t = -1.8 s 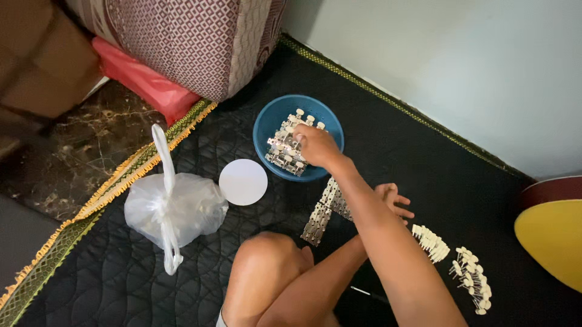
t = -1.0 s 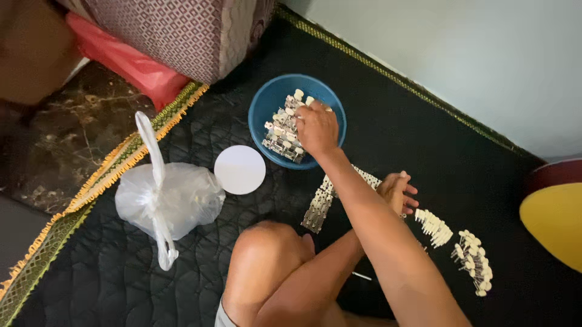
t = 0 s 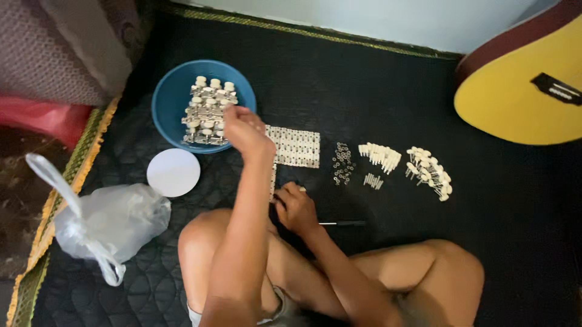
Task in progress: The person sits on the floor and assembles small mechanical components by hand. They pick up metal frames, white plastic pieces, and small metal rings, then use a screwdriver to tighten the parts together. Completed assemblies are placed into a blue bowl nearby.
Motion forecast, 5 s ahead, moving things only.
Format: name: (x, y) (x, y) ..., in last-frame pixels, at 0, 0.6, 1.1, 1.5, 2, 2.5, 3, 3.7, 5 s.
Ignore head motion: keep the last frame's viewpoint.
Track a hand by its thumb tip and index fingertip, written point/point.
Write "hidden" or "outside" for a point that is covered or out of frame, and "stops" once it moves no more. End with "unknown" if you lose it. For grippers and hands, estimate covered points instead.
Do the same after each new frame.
metal tuner base plate: (276, 186) (296, 188) (330, 189) (356, 180) (349, 159) (348, 156) (357, 165) (358, 167) (352, 170)
white-knobbed tuning peg: hidden hidden hidden hidden hidden (423, 185) (405, 166) (378, 161) (366, 171)
left hand: (231, 104)/(249, 115) (239, 102)/(251, 106) (349, 181)/(353, 173) (360, 169)/(362, 172) (350, 155)/(358, 155) (349, 153)/(357, 153) (358, 160)/(364, 162) (358, 163)/(363, 170) (350, 160)/(349, 177)
right hand: (276, 201)/(273, 189) (291, 210)/(292, 205) (326, 200)/(327, 196) (365, 199)/(363, 189) (424, 184)/(426, 172) (419, 188)/(424, 185) (405, 167)/(407, 161) (382, 164)/(377, 162) (363, 174)/(365, 169)

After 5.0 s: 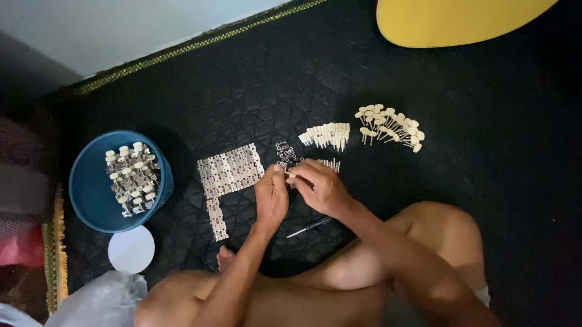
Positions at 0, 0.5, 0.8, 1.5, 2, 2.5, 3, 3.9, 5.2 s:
left hand: (275, 168)/(285, 184) (273, 173)/(290, 182) (273, 172)/(288, 187) (274, 170)/(284, 186) (275, 172)/(284, 189) (278, 173)/(287, 189) (283, 178)/(294, 190) (278, 169)/(290, 190) (280, 180)/(287, 198)

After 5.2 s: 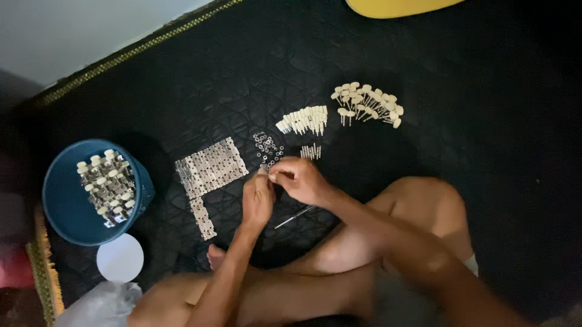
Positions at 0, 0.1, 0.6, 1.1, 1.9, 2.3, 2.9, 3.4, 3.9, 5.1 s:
white-knobbed tuning peg: (272, 174) (276, 168) (367, 132) (371, 130) stops
white-knobbed tuning peg: hidden hidden hidden hidden (374, 112) (304, 140) (271, 159) (272, 168) stops
left hand: (261, 171)/(270, 189) (262, 167)/(272, 185) (259, 158)/(276, 161) (266, 171)/(273, 154) (263, 171)/(273, 154) (271, 172)/(280, 161) (270, 173)/(279, 168) (259, 165)/(274, 179) stops
right hand: (272, 177)/(267, 175) (274, 172)/(270, 170) (369, 130)/(369, 125) (372, 120)/(374, 115) (369, 122)/(374, 114) (315, 139)/(313, 136) (274, 160)/(272, 157) (276, 167)/(273, 169) (280, 173)/(273, 172) (273, 171)/(271, 164)

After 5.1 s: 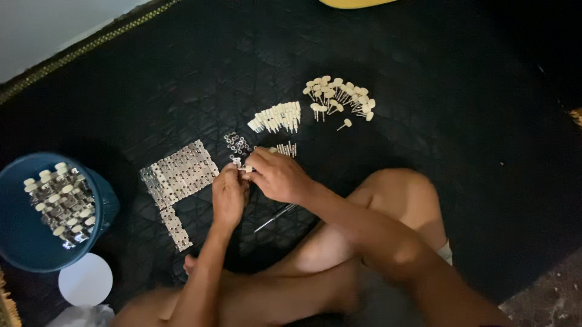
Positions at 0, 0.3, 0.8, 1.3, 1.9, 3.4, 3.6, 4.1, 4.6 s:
metal tuner base plate: (239, 173) (241, 169) (239, 169) (236, 172) (238, 170) (258, 180) (227, 167) (212, 156) (218, 158)
white-knobbed tuning peg: (246, 169) (246, 170) (245, 170) (241, 156) (242, 153) (266, 172) (233, 155) (221, 150) (225, 153)
left hand: (234, 169)/(245, 183) (234, 169)/(246, 184) (232, 169)/(244, 182) (239, 172)/(243, 163) (235, 164)/(244, 161) (257, 174)/(266, 166) (228, 165)/(233, 150) (211, 159)/(211, 146) (213, 161)/(215, 147)
right hand: (246, 172)/(244, 165) (249, 165)/(253, 176) (249, 174)/(252, 175) (299, 153)/(298, 140) (300, 154)/(302, 150) (260, 165)/(254, 162) (265, 144)/(259, 137) (258, 169)/(261, 170) (264, 163)/(264, 165)

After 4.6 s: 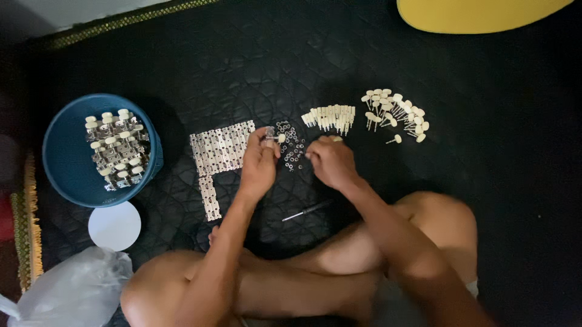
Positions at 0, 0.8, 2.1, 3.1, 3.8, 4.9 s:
metal tuner base plate: (271, 141) (292, 154) (298, 159) (279, 146) (283, 150) (283, 150)
white-knobbed tuning peg: (279, 138) (300, 155) (304, 163) (287, 147) (291, 151) (290, 152)
small metal ring: (307, 155) (298, 148) (299, 154) (279, 141) (283, 145) (283, 145)
black-handled screwdriver: (306, 212) (306, 212) (306, 212) (302, 194) (308, 146) (306, 147)
left hand: (267, 142)/(271, 131) (291, 156)/(293, 143) (295, 162)/(303, 159) (273, 150)/(283, 146) (278, 153)/(284, 146) (279, 152)/(283, 145)
right hand: (310, 157)/(309, 159) (304, 150)/(300, 149) (303, 154)/(300, 153) (310, 206)/(304, 198) (320, 152)/(308, 146) (320, 152)/(306, 149)

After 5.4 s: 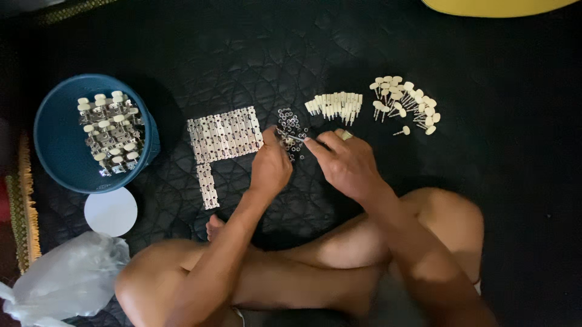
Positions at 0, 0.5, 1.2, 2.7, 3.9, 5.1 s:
left hand: (282, 147)/(275, 131) (282, 146)/(274, 126) (280, 143)/(271, 122) (281, 143)/(270, 120) stops
right hand: (321, 150)/(305, 144) (315, 151)/(308, 140) (314, 151)/(315, 137) (317, 144)/(312, 142) (313, 150)/(315, 142) (318, 145)/(314, 157)

